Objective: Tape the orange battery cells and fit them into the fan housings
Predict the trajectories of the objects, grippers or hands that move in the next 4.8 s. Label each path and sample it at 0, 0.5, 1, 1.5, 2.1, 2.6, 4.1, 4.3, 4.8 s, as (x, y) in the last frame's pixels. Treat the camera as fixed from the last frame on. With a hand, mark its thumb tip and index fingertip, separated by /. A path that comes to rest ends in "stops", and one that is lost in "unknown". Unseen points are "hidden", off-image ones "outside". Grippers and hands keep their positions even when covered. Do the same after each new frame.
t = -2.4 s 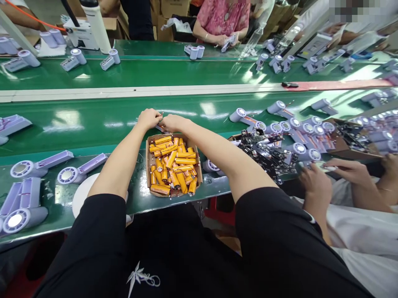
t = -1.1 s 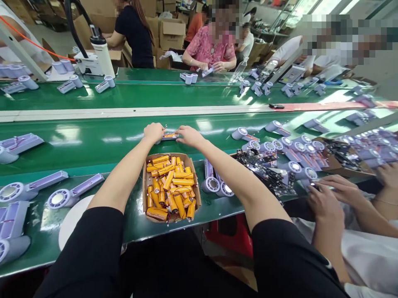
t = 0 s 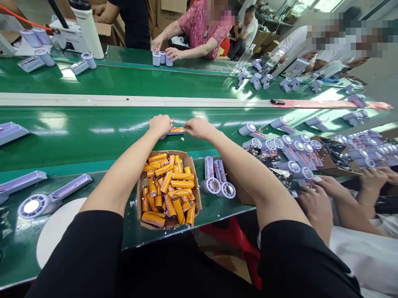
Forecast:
lavender fan housing: (173, 131) (179, 132) (183, 127) (180, 223) (177, 288) outside outside stops
orange battery cell: (177, 130) (181, 131) (188, 127) (186, 219) (176, 266) (179, 283) (169, 274) stops
left hand: (172, 127)/(169, 126) (177, 127)/(174, 125) (179, 123)/(177, 127) (154, 225)/(159, 219) (170, 290)/outside (180, 276)/(180, 264) outside outside outside
right hand: (187, 133)/(183, 130) (184, 133)/(182, 133) (213, 131)/(220, 140) (213, 238)/(214, 225) (185, 264)/(180, 247) (182, 259)/(177, 257) (171, 264)/(169, 266) (171, 261)/(169, 264) (170, 258)/(169, 261)

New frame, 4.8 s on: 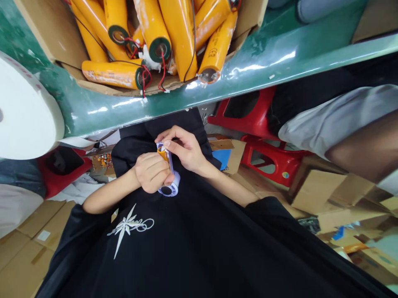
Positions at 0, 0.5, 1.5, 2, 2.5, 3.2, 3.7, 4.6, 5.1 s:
lavender fan housing: (168, 174) (166, 157) (171, 142) (173, 138) (176, 137) (177, 142) (186, 134) (179, 149) (183, 143)
orange battery cell: (163, 155) (158, 180) (161, 157) (166, 157) (167, 154) (170, 156) (183, 160) (224, 154) (208, 121)
left hand: (176, 180)/(165, 175) (146, 184)/(156, 171) (141, 147)/(161, 165) (150, 147)/(168, 163) (148, 134)/(162, 157) (158, 138)/(170, 158) (188, 149)/(190, 162) (197, 136)/(189, 154) (199, 176)/(201, 174)
right hand: (161, 141)/(164, 144) (174, 132)/(167, 129) (174, 144)/(166, 146) (178, 142)/(171, 148) (186, 131)/(178, 134) (221, 130)/(217, 135) (193, 163)/(196, 142) (227, 166)/(213, 147) (211, 127)/(212, 100)

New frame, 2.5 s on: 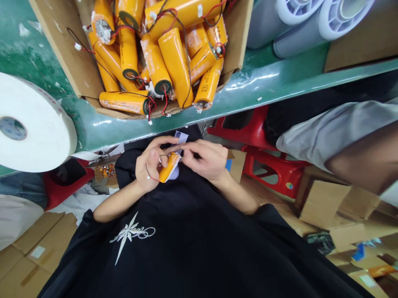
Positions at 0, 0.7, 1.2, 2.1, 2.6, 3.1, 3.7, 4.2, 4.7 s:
lavender fan housing: (178, 151) (179, 155) (187, 148) (181, 162) (184, 156) (172, 169) (177, 177) (177, 183) (176, 182)
orange battery cell: (169, 167) (173, 169) (184, 172) (218, 167) (208, 137) (182, 160) (195, 160) (192, 171) (186, 175)
left hand: (153, 149)/(165, 169) (162, 153)/(172, 171) (189, 163)/(191, 175) (197, 152)/(190, 167) (199, 188)/(202, 187) (102, 180)/(99, 180) (174, 172)/(173, 168) (170, 172)/(168, 174) (173, 169)/(168, 174)
right hand: (187, 146)/(180, 148) (219, 144)/(217, 149) (194, 176)/(196, 156) (226, 179)/(212, 161) (209, 142)/(210, 119) (184, 167)/(177, 152) (198, 169)/(194, 146) (189, 180)/(188, 162) (183, 184)/(179, 171)

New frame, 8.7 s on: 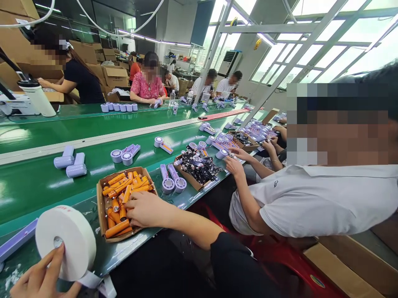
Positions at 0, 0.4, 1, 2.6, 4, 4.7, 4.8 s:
white tape roll: hidden (63, 247) (90, 232) (95, 220) (37, 284) stops
orange battery cell: hidden hidden (146, 188) (151, 191) (207, 191) (192, 200) (191, 200)
pair of lavender fan housings: (126, 155) (126, 155) (126, 155) (126, 155) (117, 150) (47, 217) (47, 217)

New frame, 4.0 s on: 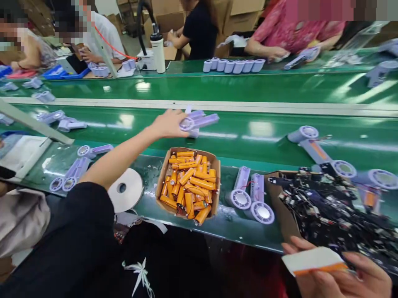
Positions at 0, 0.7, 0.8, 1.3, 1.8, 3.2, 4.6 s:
white tape roll: (123, 189) (123, 189) (123, 189) (123, 189) (123, 189) (116, 193) hidden
orange battery cell: (315, 262) (269, 246) (268, 245) (287, 256) (186, 127) hidden (209, 135)
lavender fan housing: (147, 122) (147, 122) (147, 122) (174, 119) hidden (170, 127) (201, 131)
pair of lavender fan housings: (197, 121) (133, 154) stops
left hand: (186, 136)/(185, 120) (172, 126)/(168, 125) (179, 124)/(174, 122) (169, 130)/(176, 123) unknown
right hand: (311, 255)/(339, 258) (269, 245)/(275, 234) (268, 246)/(273, 234) (277, 247)/(282, 235) (177, 127)/(178, 117) (169, 139)/(168, 139) (173, 176)/(172, 174)

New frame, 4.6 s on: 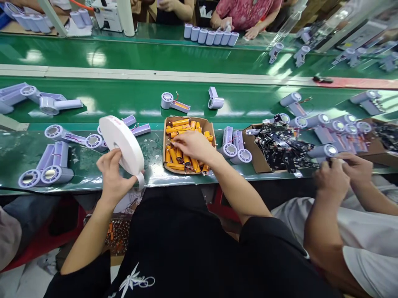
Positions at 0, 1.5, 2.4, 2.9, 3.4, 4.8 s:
white tape roll: hidden (151, 168) hidden hidden (133, 164) hidden
lavender fan housing: (215, 99) (215, 99) (247, 86) (204, 94) (165, 102) (166, 102)
orange battery cell: (177, 143) (193, 152) (268, 157) (261, 128) (186, 90) hidden
right hand: (175, 144)/(172, 144) (198, 149)/(195, 141) (270, 158)/(274, 147) (261, 128)/(254, 115) (180, 92)/(179, 82) (166, 106)/(167, 110)

